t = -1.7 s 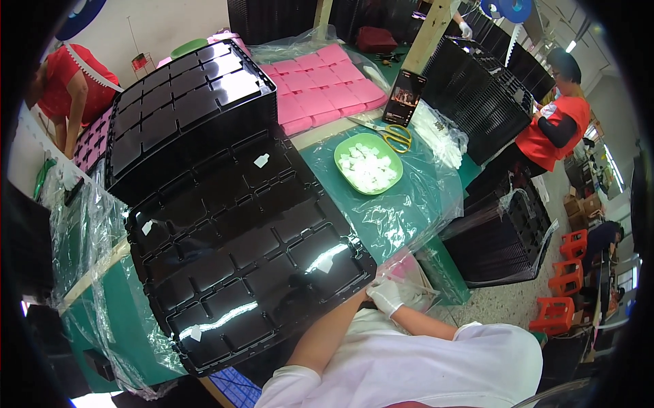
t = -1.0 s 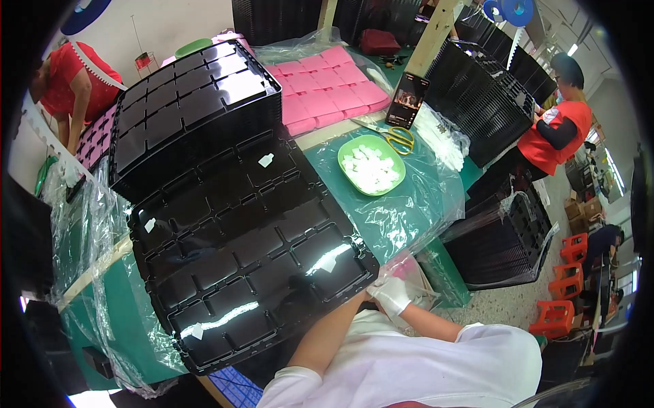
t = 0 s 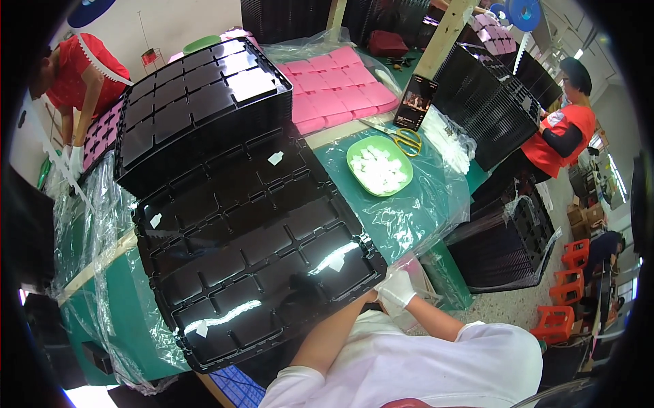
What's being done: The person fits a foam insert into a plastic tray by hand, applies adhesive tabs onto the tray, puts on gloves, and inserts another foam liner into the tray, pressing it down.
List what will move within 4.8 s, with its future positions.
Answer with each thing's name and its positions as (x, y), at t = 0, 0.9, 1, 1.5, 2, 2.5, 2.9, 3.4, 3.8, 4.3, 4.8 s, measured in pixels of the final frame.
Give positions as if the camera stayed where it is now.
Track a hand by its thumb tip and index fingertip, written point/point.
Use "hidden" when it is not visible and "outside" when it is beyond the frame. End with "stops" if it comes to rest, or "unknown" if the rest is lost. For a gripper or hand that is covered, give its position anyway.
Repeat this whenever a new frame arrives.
right hand: (377, 283)/(381, 284) (382, 273)/(383, 275) (387, 271)/(385, 273) (378, 278)/(382, 276) (373, 277)/(378, 270) (365, 288)/(369, 284) (362, 277)/(367, 272) (371, 266)/(376, 261) (376, 260)/(382, 255) (379, 260)/(385, 255) (354, 295)/(361, 294)

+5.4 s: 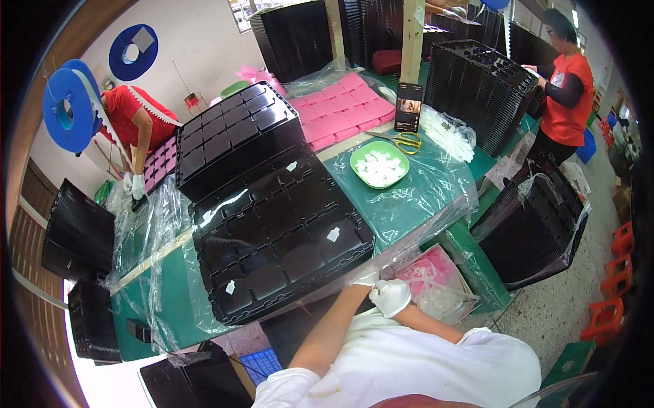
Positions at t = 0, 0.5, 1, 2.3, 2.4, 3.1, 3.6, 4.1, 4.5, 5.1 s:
left hand: (376, 263)/(373, 267) (402, 271)/(396, 272) (416, 289)/(406, 293) (393, 272)/(391, 274) (393, 275)/(391, 278) (391, 297)/(380, 292) (387, 301)/(380, 298) (386, 292)/(384, 285) (388, 294)/(391, 283) (397, 302)/(395, 306)
right hand: (375, 288)/(378, 291) (390, 284)/(394, 280) (409, 267)/(413, 267) (395, 262)/(396, 263) (395, 266)/(398, 266) (389, 294)/(383, 290) (384, 294)/(381, 290) (389, 297)/(384, 289) (389, 288)/(385, 285) (399, 279)/(398, 275)

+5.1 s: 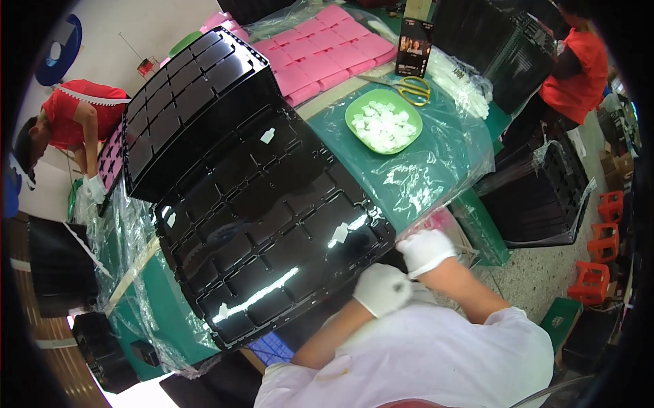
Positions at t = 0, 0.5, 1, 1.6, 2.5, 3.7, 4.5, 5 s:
left hand: (409, 284)/(407, 288) (413, 295)/(405, 302) (404, 300)/(401, 304) (408, 299)/(404, 300) (377, 298)/(365, 306) (198, 308)/(192, 303) (237, 291)/(210, 267) (240, 293)/(217, 271)
right hand: (410, 258)/(407, 253) (498, 342)/(516, 342) (548, 355)/(556, 365) (530, 303)/(532, 287) (348, 269)/(329, 253) (414, 169)/(407, 165) (272, 181)/(253, 138) (272, 135)/(281, 124)

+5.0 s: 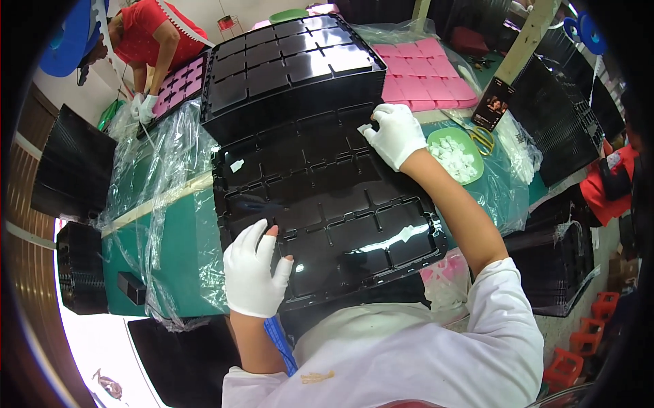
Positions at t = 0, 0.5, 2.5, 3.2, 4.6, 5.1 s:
left hand: (286, 260)/(275, 230) (288, 262)/(278, 233) (180, 178)/(189, 170) (220, 170)/(219, 161) (222, 168)/(223, 161) (226, 168)/(225, 163)
right hand: (366, 131)/(376, 125) (388, 145)/(386, 138) (456, 152)/(452, 158) (252, 157)/(262, 150) (289, 270)/(285, 265) (276, 272)/(274, 272)

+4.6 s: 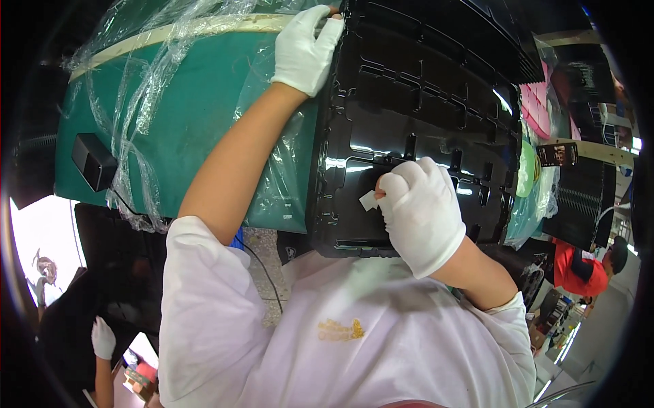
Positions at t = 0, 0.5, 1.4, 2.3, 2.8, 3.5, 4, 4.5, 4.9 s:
left hand: (338, 19)/(334, 13) (344, 24)/(337, 16) (303, 19)/(304, 11) (341, 27)/(332, 18) stops
right hand: (388, 200)/(389, 194) (377, 200)/(379, 199) (547, 183)/(550, 187) (516, 201)/(514, 204) (513, 200)/(508, 205) stops

